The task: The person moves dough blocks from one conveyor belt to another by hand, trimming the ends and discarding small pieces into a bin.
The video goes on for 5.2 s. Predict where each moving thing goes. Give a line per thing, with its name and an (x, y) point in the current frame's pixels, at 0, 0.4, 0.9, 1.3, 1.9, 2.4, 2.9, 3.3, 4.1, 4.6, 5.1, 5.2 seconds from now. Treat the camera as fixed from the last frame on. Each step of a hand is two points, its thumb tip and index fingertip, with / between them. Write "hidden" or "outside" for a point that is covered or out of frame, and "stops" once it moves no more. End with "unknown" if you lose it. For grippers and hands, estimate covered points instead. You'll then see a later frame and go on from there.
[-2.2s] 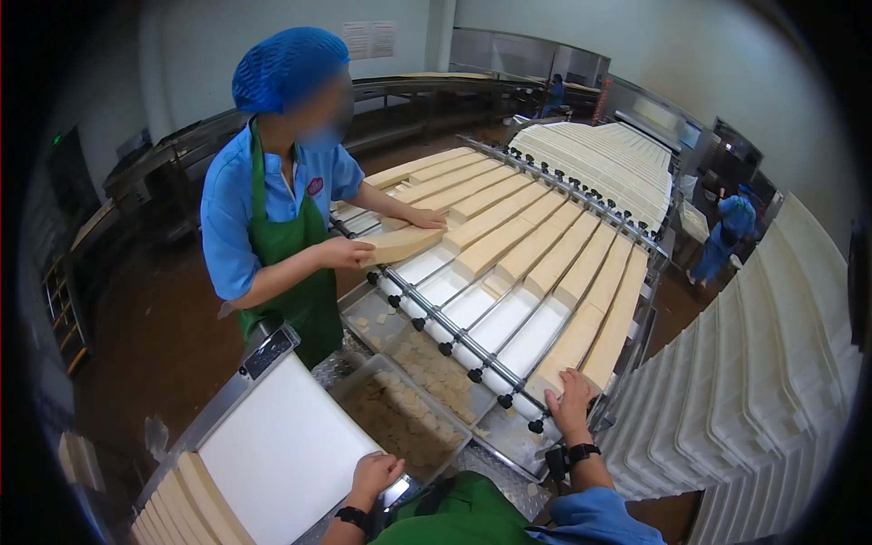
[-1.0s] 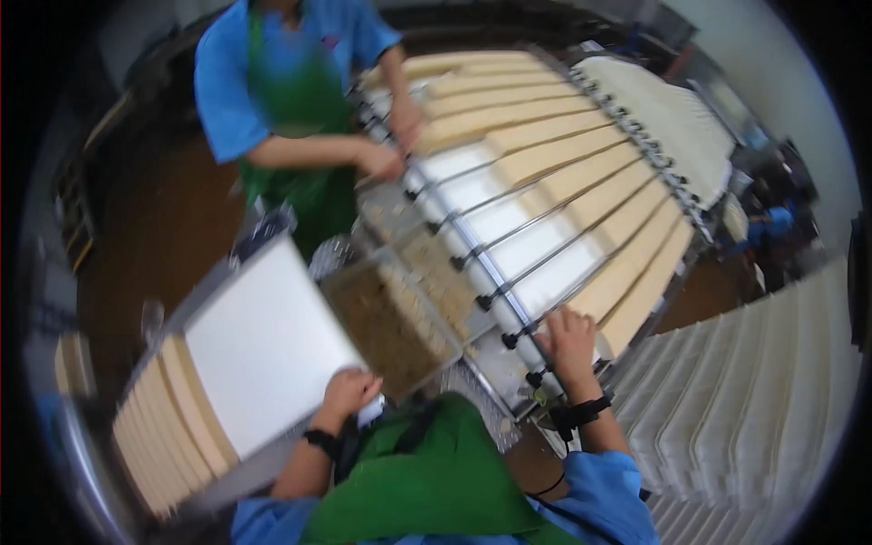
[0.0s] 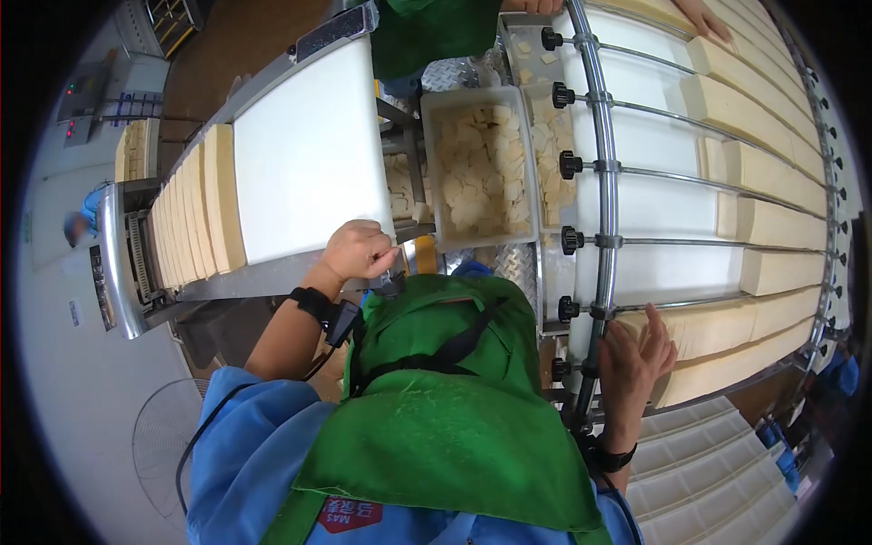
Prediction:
left hand: (394, 251)/(375, 256) (395, 249)/(377, 255) (395, 248)/(374, 254) (395, 250)/(376, 256) (390, 253)/(374, 254) (389, 254)/(373, 255) (389, 254)/(373, 256) (385, 252)/(374, 255) (243, 254)/(215, 270) (244, 252)/(215, 250) stops
right hand: (605, 347)/(615, 326) (619, 337)/(619, 325) (618, 333)/(617, 322) (602, 355)/(607, 342) (575, 375)/(617, 369) (587, 382)/(624, 377) (592, 386)/(621, 378) (582, 390)/(614, 376) (348, 203)/(343, 177) (265, 176)/(266, 148) (201, 162)/(209, 131) (208, 156)/(217, 123)

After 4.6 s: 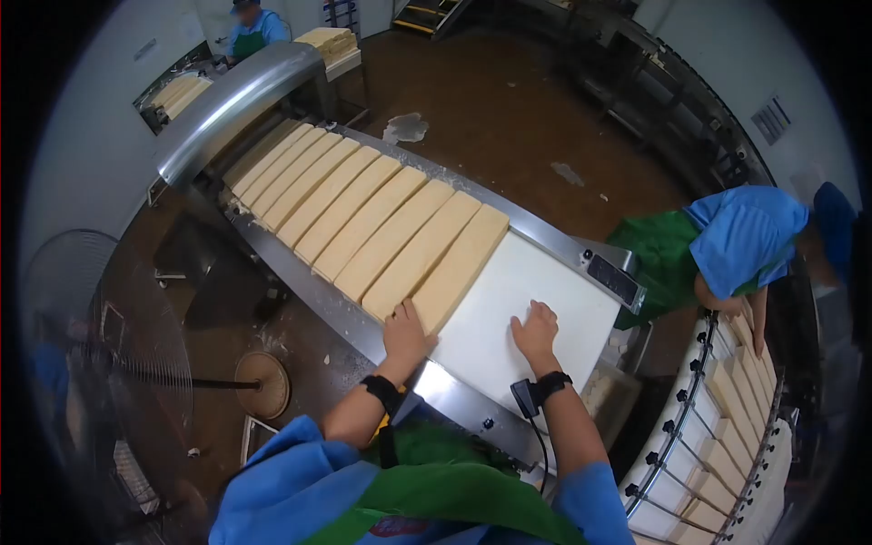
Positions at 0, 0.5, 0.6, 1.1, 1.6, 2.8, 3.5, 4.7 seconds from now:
long pale dough block: (461, 270) (455, 275) (464, 284) (579, 391) (623, 509) (661, 529) stops
long pale dough block: (395, 238) (395, 238) (395, 238) (395, 238) (395, 238) (395, 238) (395, 238) (658, 456)
left hand: (434, 339)/(406, 302) (441, 340)/(410, 303) (441, 343)/(415, 305) (539, 410)/(554, 376) (636, 527)/(660, 511) (545, 392)/(553, 383) (421, 320)/(392, 282) (607, 447)/(634, 418)
right hand: (514, 319)/(532, 302) (470, 225)/(496, 214) (489, 238)/(517, 229) (635, 393)/(657, 409) (673, 520)/(674, 530) (653, 447)/(651, 437) (479, 263)/(498, 244) (684, 464)/(689, 480)

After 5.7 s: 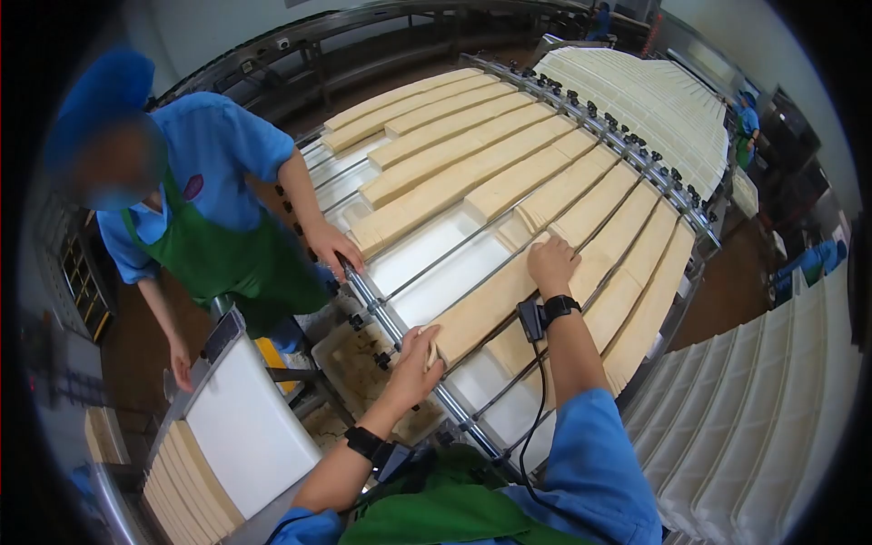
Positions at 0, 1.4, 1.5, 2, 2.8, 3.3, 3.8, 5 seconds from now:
long pale dough block: (488, 305) (571, 260) stops
long pale dough block: (191, 484) (191, 484) (191, 484) (191, 484) (223, 448) (258, 422) (267, 368) (429, 290)
left hand: (440, 363)/(436, 327) (226, 494)/(220, 492) (227, 503)/(214, 512) (230, 506)/(211, 513) (232, 500)/(207, 493) (246, 477)/(223, 462) (276, 438)/(251, 415) (368, 350)/(371, 316)
right hand: (543, 245)/(555, 242) (309, 450)/(302, 448) (283, 463)/(277, 462) (206, 458)/(203, 449) (188, 422)/(191, 398) (233, 389)/(252, 367) (223, 287)/(236, 255) (489, 230)/(506, 233)

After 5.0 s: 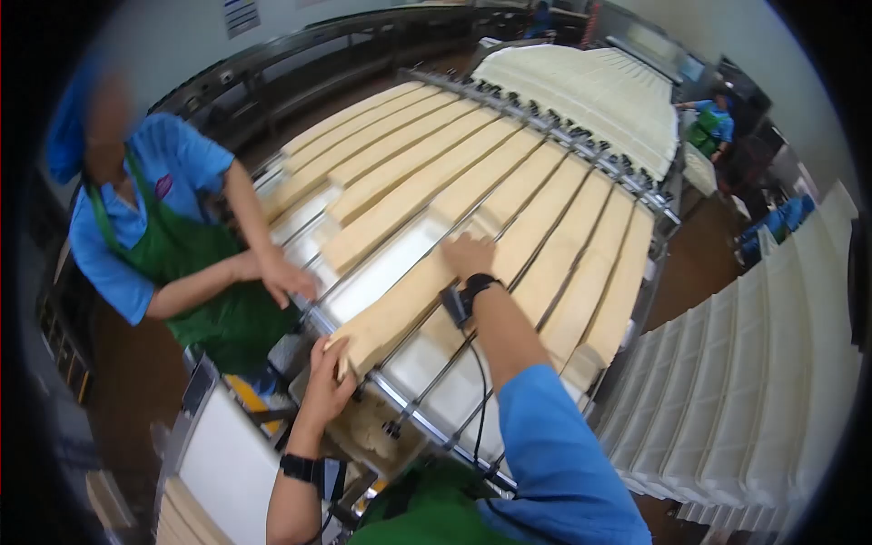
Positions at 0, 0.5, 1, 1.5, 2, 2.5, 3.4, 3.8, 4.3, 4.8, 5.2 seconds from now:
long pale dough block: (398, 308) (422, 291) (457, 274) (509, 210) (509, 210) (509, 210) (509, 210) (509, 210) hidden hidden hidden
long pale dough block: (193, 515) (193, 515) (193, 515) (193, 515) (221, 506) (228, 506) (310, 321) (362, 276) (387, 262) (459, 248) (459, 248)
small dough end piece: hidden hidden hidden hidden hidden hidden hidden (306, 320) (334, 309) hidden hidden
thin dough scrap strip: hidden hidden hidden outside outside outside outside outside outside outside (284, 541)
left hand: (349, 375)/(345, 342) (376, 341)/(383, 310) (311, 414)/(291, 385) (254, 544)/outside outside outside (280, 376)/(248, 350) (313, 332)/(303, 305) (334, 322)/(327, 298) (259, 540)/outside outside
right hand: (448, 240)/(465, 241) (456, 231)/(478, 220) (449, 236)/(477, 223) (279, 375)/(273, 374) (206, 483)/(193, 460) (185, 484)/(176, 458) (363, 258)/(394, 254) (418, 214)/(431, 219) (410, 223)/(436, 204) (350, 301)/(352, 269) (277, 413)/(261, 384)

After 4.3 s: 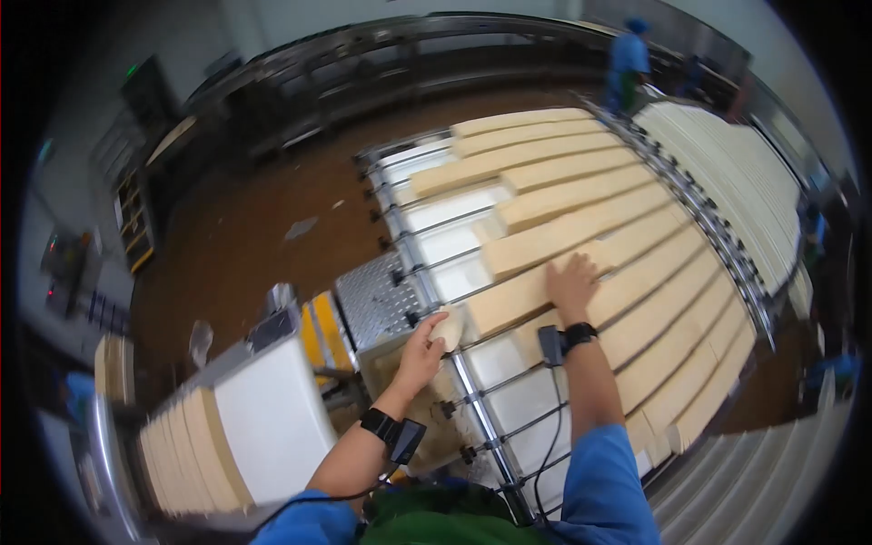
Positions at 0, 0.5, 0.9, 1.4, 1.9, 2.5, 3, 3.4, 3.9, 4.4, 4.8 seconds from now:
long pale dough block: (518, 300) (594, 315) (594, 315) (594, 315) (594, 315) (594, 315) (594, 315) (594, 315) (594, 315) hidden hidden
long pale dough block: (213, 450) (213, 450) (213, 450) (213, 450) (223, 447) (318, 428) (567, 527) (599, 509) (616, 494) (637, 474) (670, 434)
thin dough scrap strip: (245, 508) (245, 508) (277, 495) (332, 417) (332, 417) (332, 417) (332, 417) hidden hidden hidden hidden
small dough end piece: hidden hidden hidden hidden hidden hidden hidden hidden (555, 536) (435, 468) hidden
left hand: (444, 341)/(446, 314) (257, 492)/(239, 491) (260, 507)/(260, 506) (249, 500)/(224, 499) (247, 496)/(226, 488) (292, 472)/(267, 445) outside outside (556, 532)/(561, 533) (425, 460)/(425, 455) (289, 458)/(280, 442)
right hand: (551, 266)/(581, 255) (466, 324)/(481, 293) (342, 399)/(338, 366) (241, 430)/(238, 400) (199, 411)/(203, 392) (335, 389)/(378, 373) (636, 474)/(645, 470) (659, 449)/(663, 443) (628, 483)/(648, 464) (564, 527)/(595, 503) (414, 464)/(410, 435)

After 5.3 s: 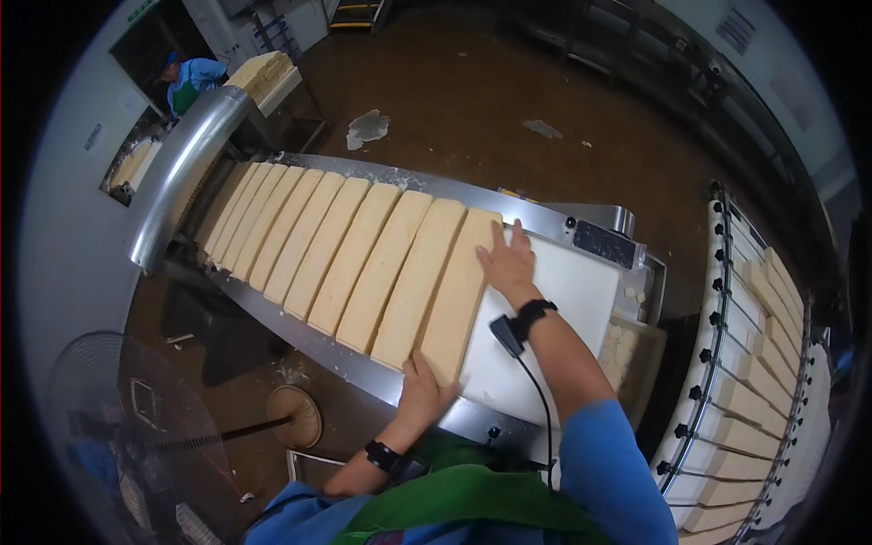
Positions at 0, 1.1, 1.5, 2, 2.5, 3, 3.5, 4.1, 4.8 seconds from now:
long pale dough block: (456, 297) (706, 343) (726, 310) (736, 317) (746, 327) (761, 339) stops
long pale dough block: (418, 282) (418, 282) (418, 282) (418, 282) (418, 282) (418, 282) (418, 282) (418, 282) (494, 314)
left hand: (457, 385)/(414, 351) (676, 364)/(701, 334) (715, 311)/(734, 287) (727, 316)/(740, 290) (725, 304)/(729, 275) (661, 345)/(666, 315) (603, 372)/(603, 338) (469, 389)/(426, 368) (494, 401)/(456, 360)
right hand: (480, 251)/(500, 224) (750, 345)/(756, 359) (755, 327)/(749, 335) (757, 338)/(757, 341) (733, 297)/(745, 305) (754, 331)/(759, 333) (741, 365)/(757, 366) (672, 325)/(692, 308) (505, 248)/(528, 237)

